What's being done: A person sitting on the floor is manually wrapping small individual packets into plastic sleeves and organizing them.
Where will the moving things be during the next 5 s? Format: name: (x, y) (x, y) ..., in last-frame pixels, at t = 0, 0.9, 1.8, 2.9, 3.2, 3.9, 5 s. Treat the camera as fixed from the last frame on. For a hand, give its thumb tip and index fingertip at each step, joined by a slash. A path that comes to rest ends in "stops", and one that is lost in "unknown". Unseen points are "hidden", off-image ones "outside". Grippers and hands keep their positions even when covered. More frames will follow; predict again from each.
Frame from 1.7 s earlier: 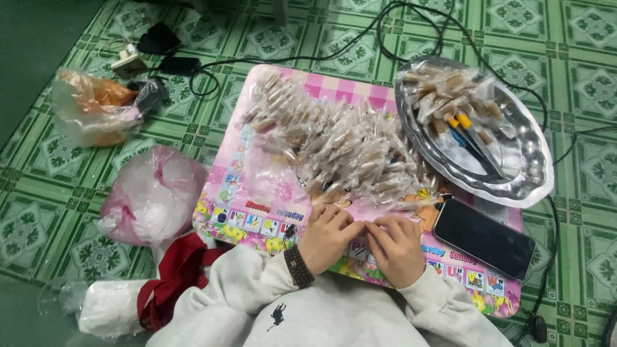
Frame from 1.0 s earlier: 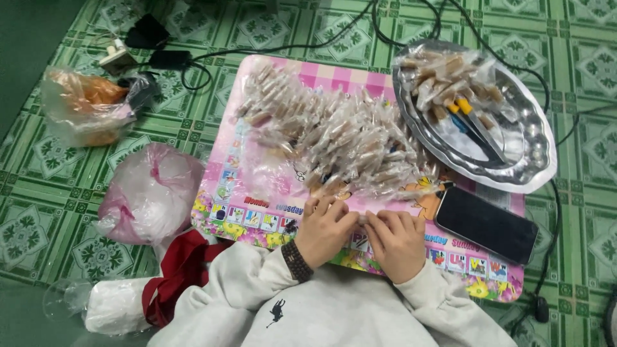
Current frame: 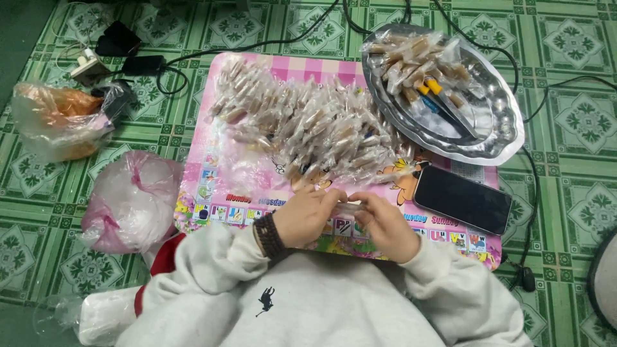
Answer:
brown candy in clear wrapper: (349, 205) (348, 206) (339, 194) hidden hidden hidden hidden
brown candy in clear wrapper: hidden hidden hidden hidden hidden (361, 191) (343, 215)
left hand: (331, 206)/(337, 205) (341, 206)/(341, 192) (327, 192)/(332, 192) (350, 126)/(340, 120) (346, 128)/(336, 128) (345, 191)/(350, 193) (337, 209)/(339, 207)
right hand: (356, 212)/(348, 200) (358, 196)/(348, 211) (356, 194)/(340, 183) (368, 164)/(363, 164) (371, 161)/(364, 161) (359, 196)/(364, 188) (350, 220)/(345, 214)

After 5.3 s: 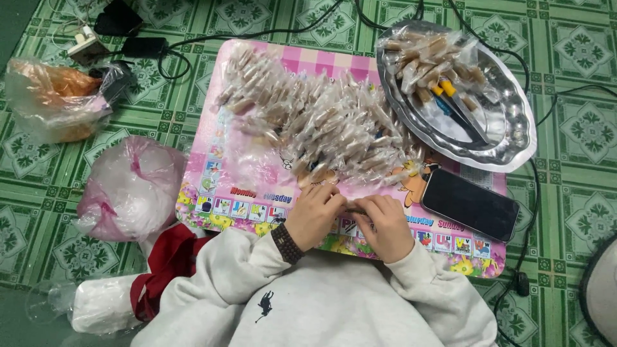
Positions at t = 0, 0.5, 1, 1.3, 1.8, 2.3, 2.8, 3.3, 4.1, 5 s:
brown candy in clear wrapper: (351, 205) (350, 206) (351, 206) (368, 212) (351, 207) (354, 198) (353, 200) (351, 180) hidden hidden
left hand: (345, 203)/(342, 201) (340, 210)/(339, 203) (339, 213)/(344, 197) (345, 223)/(367, 193) (354, 219)/(355, 185) (344, 199)/(349, 202) (339, 197)/(339, 204) (331, 175)/(345, 163) (321, 119)/(318, 102) (455, 263)/(443, 252)
right hand: (351, 214)/(353, 203) (357, 216)/(354, 201) (359, 215)/(356, 201) (375, 216)/(361, 202) (364, 208)/(356, 203) (363, 202)/(355, 190) (380, 207)/(357, 194) (371, 178)/(352, 181) (371, 163)/(369, 163) (502, 9)/outside

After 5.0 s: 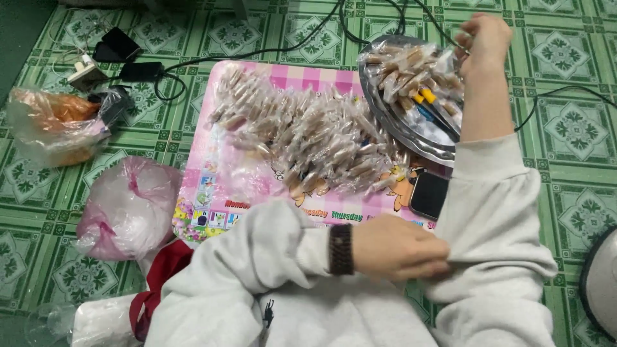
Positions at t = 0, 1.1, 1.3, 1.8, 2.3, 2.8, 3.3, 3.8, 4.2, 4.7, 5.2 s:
brown candy in clear wrapper: hidden (359, 165) (360, 165) (357, 169) (359, 166) (361, 167) (367, 167) (364, 174) (371, 172) (354, 174) (357, 169)
left hand: (440, 266)/(428, 257) (356, 179)/(360, 154) (361, 177)/(357, 156) (358, 184)/(358, 159) (358, 175)/(365, 151) (360, 178)/(363, 159) (355, 171)/(369, 158) (352, 175)/(356, 166) (362, 180)/(369, 168) (337, 171)/(348, 160) (346, 163)/(353, 163)
right hand: (472, 26)/(474, 13) (364, 171)/(369, 163) (368, 172)/(365, 162) (364, 179)/(360, 164) (368, 174)/(362, 156) (369, 174)/(363, 163) (378, 165)/(371, 157) (378, 168)/(373, 164) (381, 166)/(373, 184) (364, 169)/(360, 167) (370, 164)/(366, 167)

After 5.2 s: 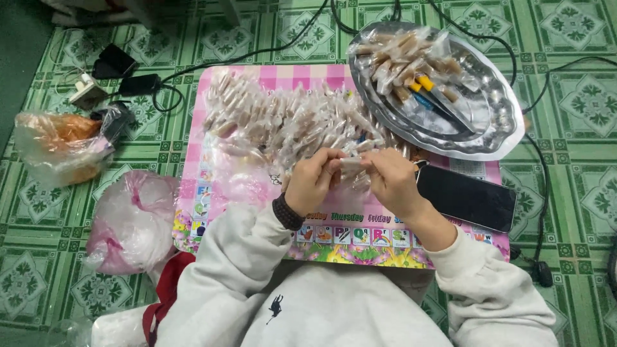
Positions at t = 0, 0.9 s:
left hand: (340, 160)/(347, 159) (338, 159)/(340, 173)

